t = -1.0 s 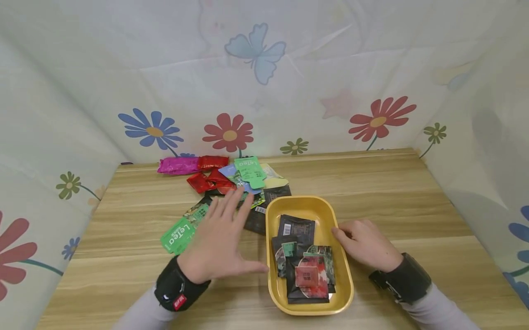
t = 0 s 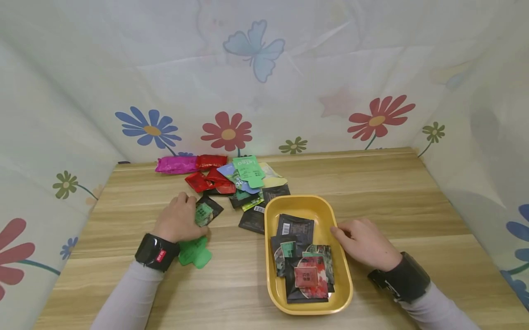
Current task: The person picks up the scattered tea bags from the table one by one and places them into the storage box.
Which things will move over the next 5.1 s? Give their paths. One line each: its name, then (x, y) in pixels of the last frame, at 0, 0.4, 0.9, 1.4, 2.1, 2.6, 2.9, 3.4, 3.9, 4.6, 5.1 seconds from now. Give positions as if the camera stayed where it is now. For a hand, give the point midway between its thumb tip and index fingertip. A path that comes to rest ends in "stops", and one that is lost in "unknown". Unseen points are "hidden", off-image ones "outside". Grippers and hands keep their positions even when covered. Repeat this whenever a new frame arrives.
black tea bag with green label: (205, 212) (208, 213) (215, 211) (254, 222) (301, 271) stops
black tea bag with teal-green label: (241, 198) (241, 198) (241, 198) (241, 198) (241, 198) (243, 198) (243, 198) (245, 198) (228, 207) (232, 204) (227, 205)
left hand: (208, 214) (212, 216) (219, 212) (255, 221) (321, 259) (268, 215) (254, 204) (243, 198) (220, 210) (235, 203) (231, 202)

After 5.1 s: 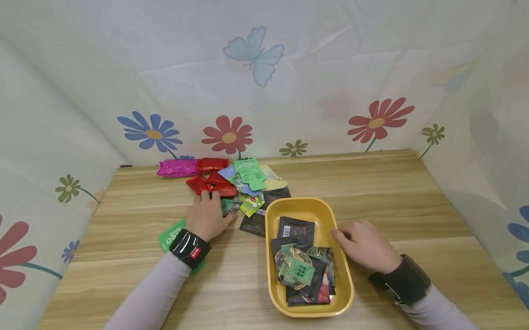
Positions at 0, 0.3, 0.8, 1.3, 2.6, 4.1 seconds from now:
black tea bag with teal-green label: (228, 207) (224, 208) (226, 214) (288, 246) (314, 285) (314, 285)
green LeTea pouch: (173, 238) (173, 238) (173, 238) (173, 238) (187, 248) (238, 231)
left hand: (232, 204) (228, 205) (228, 215) (290, 245) (196, 250) (243, 230)

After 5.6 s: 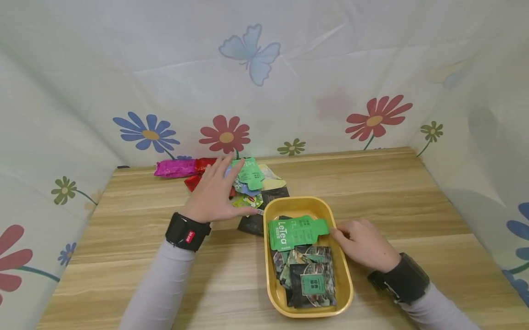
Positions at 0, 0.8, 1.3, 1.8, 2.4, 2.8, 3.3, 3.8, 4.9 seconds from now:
light green LeTea pouch: (250, 173) (252, 173) (253, 175) (264, 182) (291, 231) (297, 269) stops
left hand: (255, 182) (259, 171) (260, 174) (272, 183) (298, 234) (300, 244) (260, 182) (253, 175) (252, 180)

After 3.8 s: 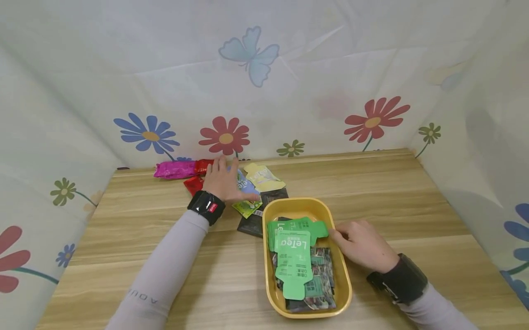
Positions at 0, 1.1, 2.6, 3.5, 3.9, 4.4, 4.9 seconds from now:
blue LeTea pouch: (246, 184) (246, 184) (295, 215) (304, 251) stops
left hand: (252, 176) (251, 181) (307, 209) (307, 233) (279, 179) (279, 179) (268, 175)

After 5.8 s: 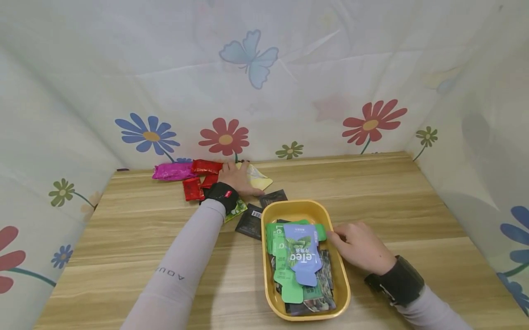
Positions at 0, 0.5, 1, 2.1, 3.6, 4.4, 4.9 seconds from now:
yellow LeTea pouch: (257, 177) (256, 175) (257, 174) (308, 261) stops
red foil tea packet: (193, 190) (193, 190) (193, 190) (193, 190) (194, 187) (229, 175) (286, 208)
left hand: (259, 176) (257, 175) (258, 174) (320, 258) (203, 187) (232, 178) (290, 210)

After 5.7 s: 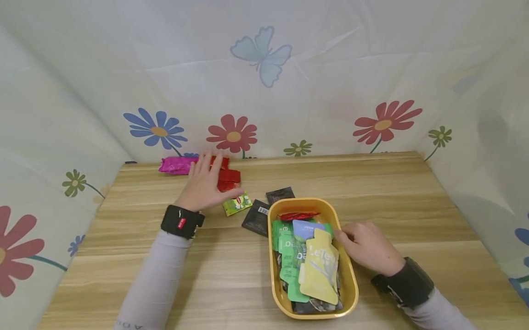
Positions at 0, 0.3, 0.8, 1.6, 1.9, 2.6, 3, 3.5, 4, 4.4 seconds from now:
magenta foil tea packet: (178, 165) (178, 165) (190, 167) (214, 194) (270, 231) (309, 245) (301, 252) stops
left hand: (238, 170) (209, 163) (199, 168) (224, 195) (277, 230) (317, 244) (310, 237) (255, 187) (239, 177) (237, 179)

